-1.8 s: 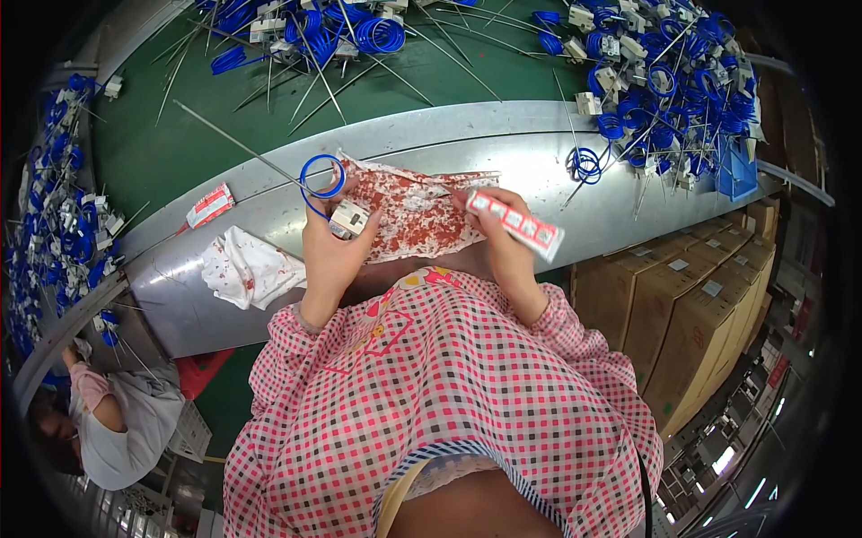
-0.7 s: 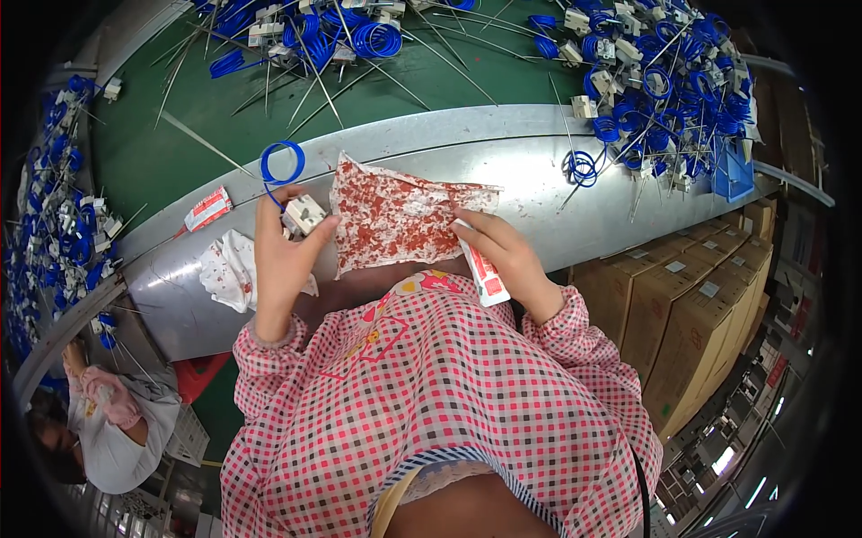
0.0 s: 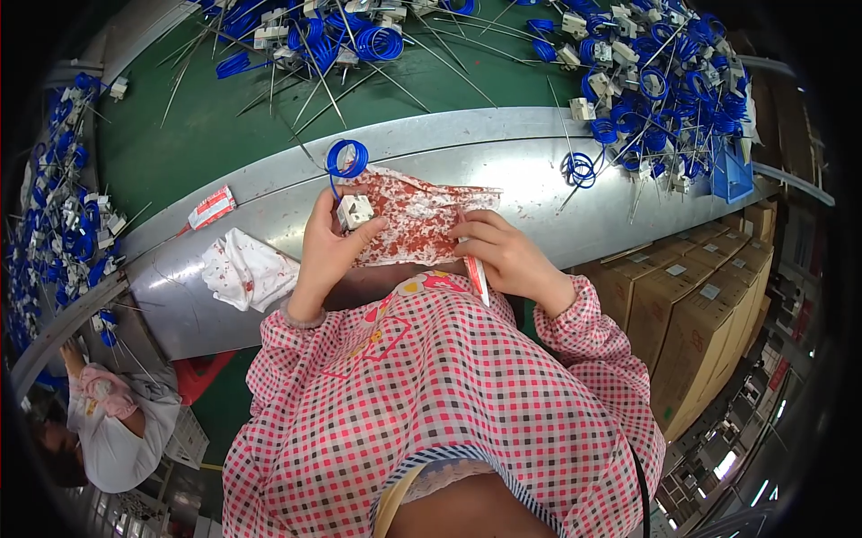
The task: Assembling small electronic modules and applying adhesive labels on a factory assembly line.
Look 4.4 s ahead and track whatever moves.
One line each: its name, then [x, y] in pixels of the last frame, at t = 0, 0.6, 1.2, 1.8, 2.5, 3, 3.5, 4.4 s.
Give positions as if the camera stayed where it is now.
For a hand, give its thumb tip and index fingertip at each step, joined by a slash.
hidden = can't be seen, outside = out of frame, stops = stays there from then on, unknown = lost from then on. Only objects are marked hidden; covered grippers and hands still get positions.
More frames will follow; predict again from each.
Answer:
red and white adhesive tube: [475, 274] [548, 203] [541, 190] [664, 186] hidden [774, 415] [763, 454] outside
white module with blue coil and probe: [354, 211] [355, 213] [344, 205] [177, 205] [398, 171] [492, 265] [469, 291] [449, 323]
left hand: [381, 223]/[361, 191] [380, 224]/[358, 184] [366, 218]/[349, 184] [151, 229]/[171, 182] [366, 24]/[449, 157] [459, 26]/[597, 228] [418, 4]/[588, 248] [339, 13]/[574, 277]
right hand: [473, 260]/[463, 248] [529, 198]/[519, 193] [522, 187]/[514, 187] [645, 172]/[639, 147] unknown

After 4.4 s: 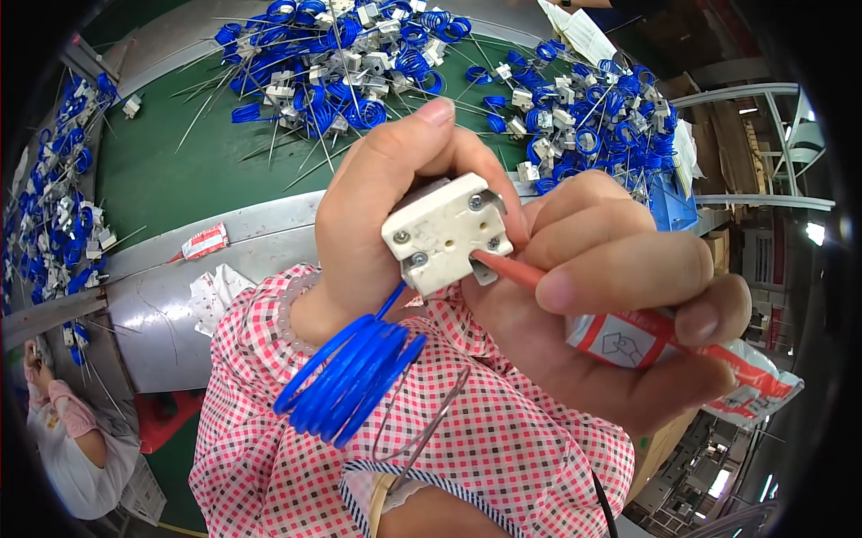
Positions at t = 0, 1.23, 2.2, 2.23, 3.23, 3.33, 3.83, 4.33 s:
red and white adhesive tube: [663, 348] [667, 295] [651, 329] [651, 330] [667, 324] [668, 316] [670, 315] [674, 305]
white module with blue coil and probe: [447, 235] [432, 237] [413, 233] [414, 234] [508, 33] [488, 10] [530, 27] [525, 50]
left hand: [411, 91]/[506, 206] [413, 86]/[493, 195] [420, 103]/[477, 224] [419, 103]/[477, 225] [481, 11]/[493, 24] outside/[470, 1] [506, 8]/[505, 4] [450, 51]/[450, 45]
right hand: [705, 405]/[743, 295] [730, 381]/[683, 270] [692, 373]/[697, 287] [692, 374]/[697, 289] [675, 320]/[671, 304] [676, 309]/[672, 295] [677, 316]/[672, 301] [683, 306]/[678, 290]

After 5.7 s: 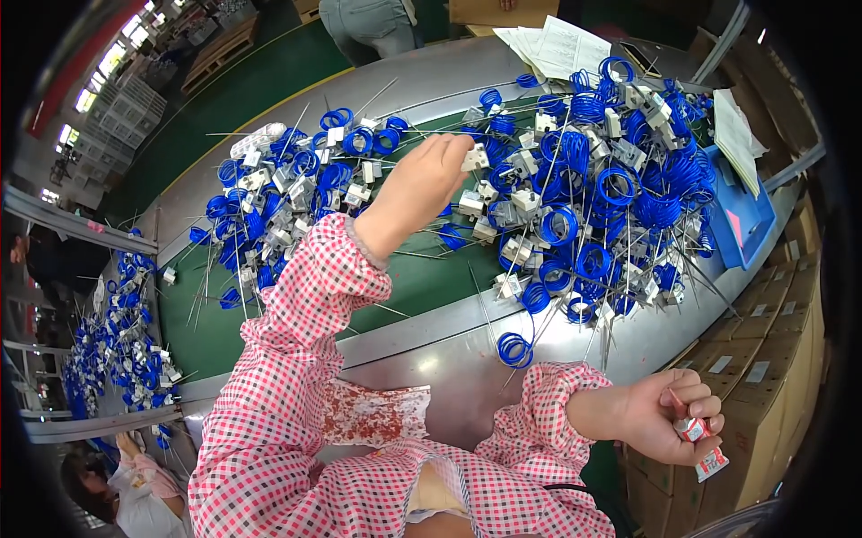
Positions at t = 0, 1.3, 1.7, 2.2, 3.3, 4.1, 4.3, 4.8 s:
red and white adhesive tube: [700, 444] [701, 431] [665, 455] outside [188, 521] [201, 528] [199, 525] [182, 522]
white module with blue coil and probe: [473, 157] [311, 65] [151, 287] [216, 455] [207, 453] [218, 452] [219, 458] [222, 459]
left hand: [464, 176]/[469, 146] [322, 80]/[306, 56] [121, 319]/[141, 259] [169, 409]/[222, 434] [173, 402]/[208, 434] [181, 399]/[210, 437] [181, 401]/[213, 442] [180, 405]/[223, 442]
right hand: [717, 438]/[709, 419] [715, 418]/[711, 395] [684, 428]/[665, 409] outside [186, 529]/[177, 495] outside/[186, 507] outside/[185, 508] [181, 532]/[180, 506]

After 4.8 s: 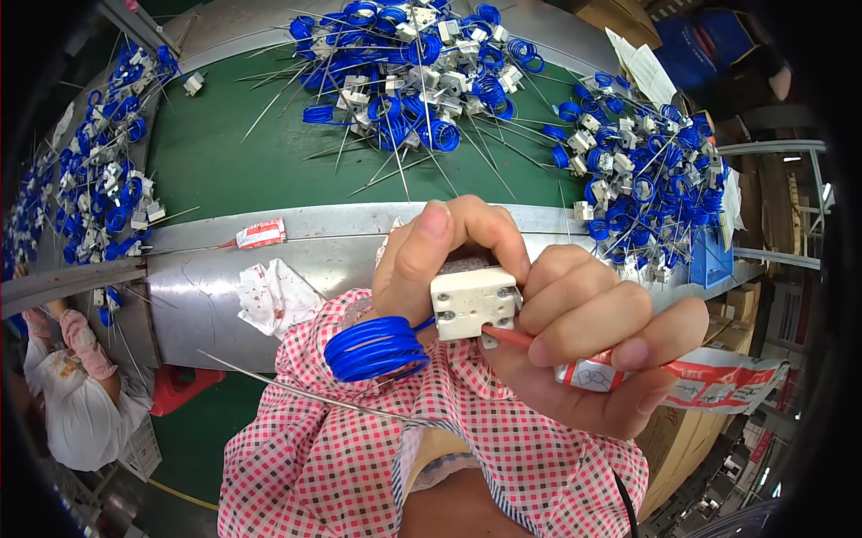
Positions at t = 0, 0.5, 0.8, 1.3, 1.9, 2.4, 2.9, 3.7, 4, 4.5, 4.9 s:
red and white adhesive tube: [655, 377] [671, 313] [697, 315] [688, 323] [692, 323] [691, 316] [693, 312] [665, 241] [665, 234] [664, 259] [666, 322]
white module with blue coil and probe: [474, 301] [468, 228] [503, 68] [584, 45] [584, 55] [584, 64] stops
white module with blue coil and probe: hidden hidden hidden hidden hidden [507, 73] [565, 9] [412, 202] [362, 178] [405, 205] [479, 281]
left hand: [418, 196]/[515, 266] [463, 153]/[520, 199] [507, 39]/[534, 60] [596, 33]/[598, 37] [606, 62]/[599, 54] [490, 92]/[499, 83] [568, 24]/[570, 2] [426, 213]/[396, 155] [337, 181]/[334, 148] [360, 213]/[409, 171] [439, 308]/[493, 223]
right hand: [677, 382]/[640, 352] [692, 316]/[669, 275] [707, 307]/[695, 285] [696, 320]/[689, 306] [698, 314]/[695, 298] [699, 304]/[690, 294] [700, 298]/[691, 288] [678, 226]/[662, 223] [671, 217]/[652, 211] [673, 236]/[644, 225] [691, 315]/[667, 284]

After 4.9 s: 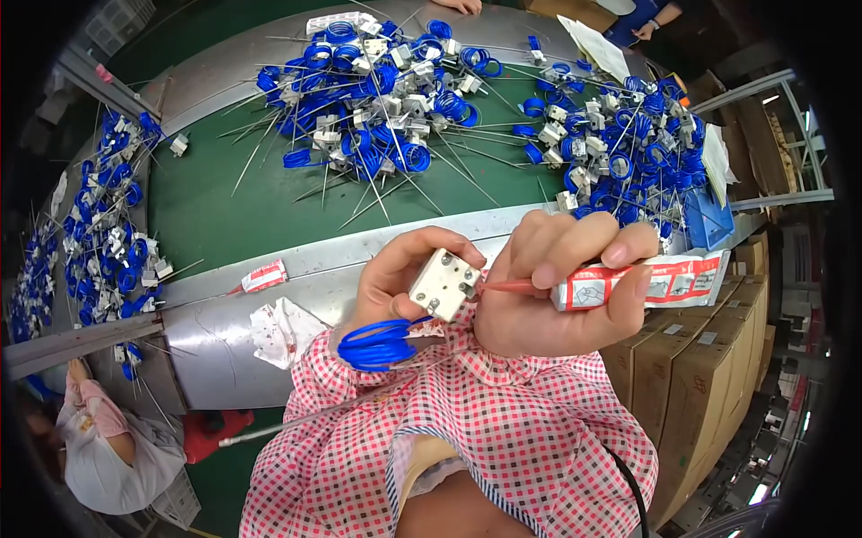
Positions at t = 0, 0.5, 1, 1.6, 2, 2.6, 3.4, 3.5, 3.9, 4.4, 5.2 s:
red and white adhesive tube: [626, 285] [624, 290] [621, 296] [622, 333] [616, 307] [618, 296] [617, 313] [617, 315] [617, 314] [609, 314] [689, 282]
white module with blue coil and probe: [444, 284] [453, 297] [456, 305] [457, 309] [457, 305] [462, 315] [461, 316] [460, 316] [457, 309] [450, 312] [537, 79]
left hand: [407, 312]/[452, 230] [408, 325]/[475, 245] [405, 345]/[482, 264] [386, 358]/[479, 269] [375, 353]/[476, 267] [385, 361]/[481, 279] [392, 359]/[486, 286] [393, 355]/[487, 285] [382, 345]/[483, 277] [371, 339]/[477, 278] [525, 67]/[537, 71]
right hand: [653, 273]/[618, 248] [642, 280]/[605, 254] [635, 289]/[599, 266] [642, 331]/[601, 301] [644, 308]/[596, 287] [643, 303]/[594, 285] [633, 325]/[583, 305] [634, 323]/[584, 306] [639, 318]/[592, 301] [650, 322]/[601, 294] [696, 271]/[681, 257]

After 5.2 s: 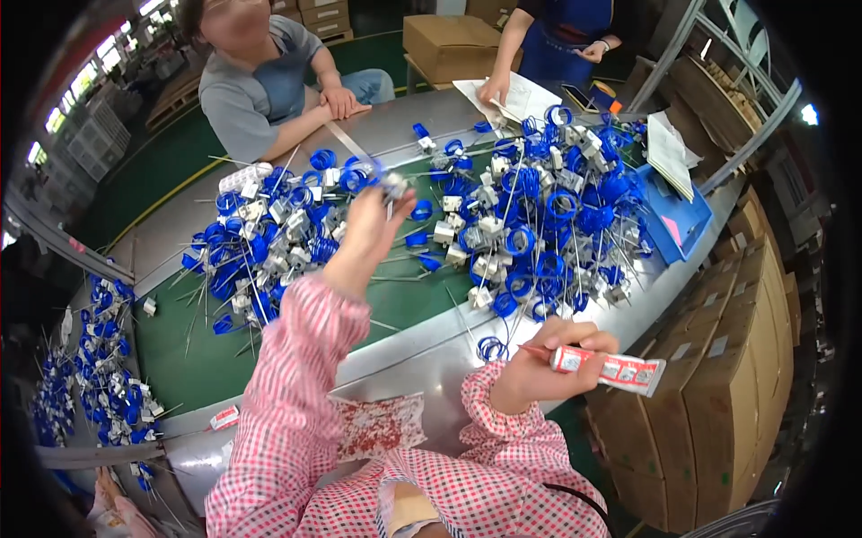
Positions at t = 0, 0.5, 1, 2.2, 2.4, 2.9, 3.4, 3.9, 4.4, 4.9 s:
red and white adhesive tube: [602, 367] [643, 361] [629, 352] [425, 427] [434, 448] [405, 473] outside [343, 537] [316, 508] [309, 504]
white module with blue coil and probe: [393, 186] [443, 143] hidden hidden hidden hidden hidden hidden hidden hidden
white module with blue coil and probe: hidden hidden hidden [238, 290] [227, 337] [211, 414] [278, 491] [299, 474] [304, 465] [297, 463]
left hand: [375, 180]/[392, 176] [442, 139]/[448, 132] [258, 207]/[266, 199] [239, 292]/[232, 272] [240, 344]/[229, 325] [202, 420]/[202, 388] [304, 494]/[257, 474] [329, 468]/[273, 447] [330, 461]/[281, 433] [331, 469]/[281, 428]
right hand: [608, 351]/[587, 337] [655, 344]/[633, 341] [635, 332]/[609, 326] [387, 418]/[388, 410] [397, 434]/[398, 427] [383, 458]/[364, 441] outside outside/[343, 503] [348, 522]/[277, 488] [342, 520]/[263, 486]

